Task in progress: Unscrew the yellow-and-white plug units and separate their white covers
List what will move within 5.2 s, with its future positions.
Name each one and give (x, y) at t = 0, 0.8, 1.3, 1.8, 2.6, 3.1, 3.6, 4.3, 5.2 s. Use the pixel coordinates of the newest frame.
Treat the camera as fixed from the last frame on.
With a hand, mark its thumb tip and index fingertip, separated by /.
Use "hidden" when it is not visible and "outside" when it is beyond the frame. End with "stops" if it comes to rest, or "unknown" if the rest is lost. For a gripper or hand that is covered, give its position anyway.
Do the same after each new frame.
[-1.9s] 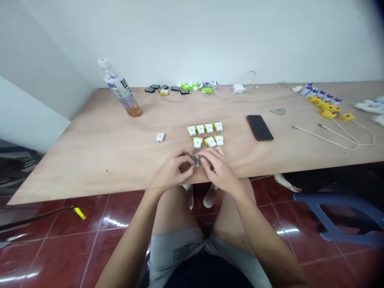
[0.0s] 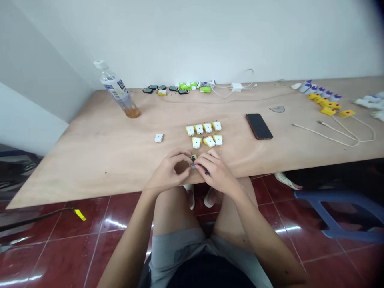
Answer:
small purple-handled screwdriver: (206, 171) (207, 170) (207, 171) (208, 170) (210, 155) (205, 157) (204, 155) (199, 155) (198, 154)
right hand: (197, 165)/(194, 169) (198, 165)/(196, 169) (198, 166)/(193, 169) (197, 166)/(193, 169) (219, 138)/(212, 150) (207, 141)/(209, 155) (205, 142)/(206, 156) (193, 145)/(185, 154) (194, 147)/(185, 148)

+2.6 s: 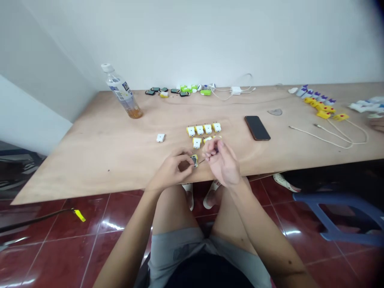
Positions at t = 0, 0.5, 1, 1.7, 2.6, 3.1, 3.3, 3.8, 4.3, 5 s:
small purple-handled screwdriver: (211, 154) (205, 155) (204, 154) (200, 153) (198, 153) (199, 149) (199, 148) (200, 147) (201, 146) hidden
right hand: (219, 137)/(212, 149) (208, 140)/(209, 154) (206, 141)/(206, 155) (194, 144)/(187, 152) (195, 145)/(186, 147) (190, 148)/(186, 151) (197, 141)/(186, 147) (190, 150)/(187, 153) (201, 142)/(191, 141) (193, 153)/(189, 158)

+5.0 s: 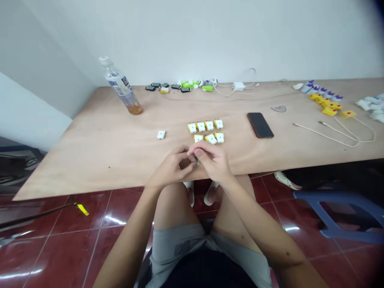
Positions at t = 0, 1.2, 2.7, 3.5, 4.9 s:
right hand: (195, 150)/(190, 155) (205, 137)/(200, 145) (206, 137)/(201, 145) (194, 146)/(186, 148) (200, 144)/(184, 147)

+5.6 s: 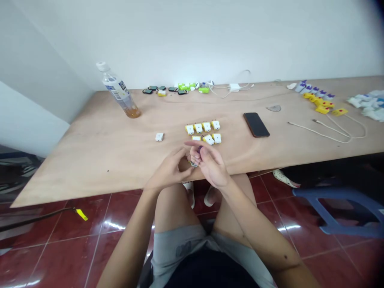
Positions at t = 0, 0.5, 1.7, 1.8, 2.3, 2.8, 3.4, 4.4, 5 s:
left hand: (192, 168)/(196, 158) (192, 168)/(198, 154) (193, 168)/(184, 171) (193, 167)/(185, 170) (192, 167)/(184, 169) (192, 167)/(187, 167) (193, 167)/(186, 170) (193, 168)/(186, 170) (162, 136)/(160, 134)
right hand: (198, 149)/(185, 146) (198, 148)/(185, 152) (196, 151)/(191, 161) (195, 150)/(188, 159) (197, 154)/(191, 162) (193, 150)/(188, 158) (194, 159)/(188, 165) (200, 152)/(195, 150) (199, 164)/(190, 160)

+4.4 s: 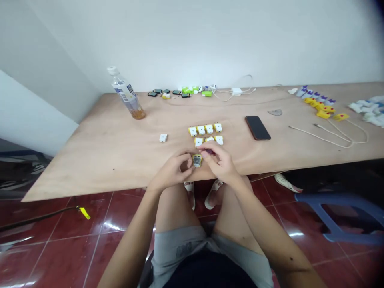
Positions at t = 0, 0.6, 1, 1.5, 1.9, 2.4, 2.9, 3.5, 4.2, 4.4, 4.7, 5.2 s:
white plug cover: (163, 138) (163, 136) (182, 151) (190, 156) (197, 157) (198, 159) stops
left hand: (195, 168)/(189, 170) (166, 137)/(164, 135) (184, 152)/(182, 150) (190, 159)/(190, 154) (194, 160)/(195, 155) (196, 165)/(197, 158) (196, 165)/(197, 159) (195, 165)/(198, 159) (196, 165)/(197, 160) (195, 164)/(197, 160) (195, 164)/(196, 159) (196, 165)/(195, 162)
right hand: (203, 153)/(197, 151) (201, 165)/(192, 161) (199, 167)/(193, 164) (197, 168)/(194, 152) (197, 168)/(195, 151) (198, 168)/(195, 151) (198, 167)/(194, 152) (198, 167)/(196, 156) (198, 168)/(196, 156) (198, 167)/(196, 157) (198, 168)/(196, 157) (198, 168)/(197, 160)

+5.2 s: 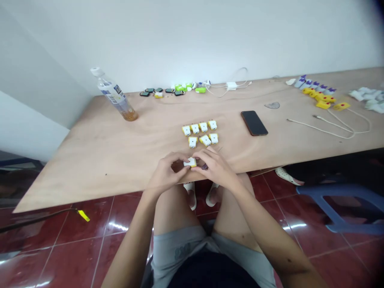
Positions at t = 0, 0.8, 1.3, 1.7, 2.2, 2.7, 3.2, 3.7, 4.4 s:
small purple-handled screwdriver: (204, 167) (210, 166) (197, 151) (196, 150) (197, 150) (192, 148) (189, 153) (190, 149) (191, 158)
right hand: (192, 168)/(191, 160) (196, 163)/(195, 165) (202, 131)/(192, 147) (200, 134)/(190, 146) (200, 135)/(192, 148) (193, 139)/(183, 150) (186, 143)/(178, 147) (189, 142)/(177, 144) (189, 145)/(186, 152)

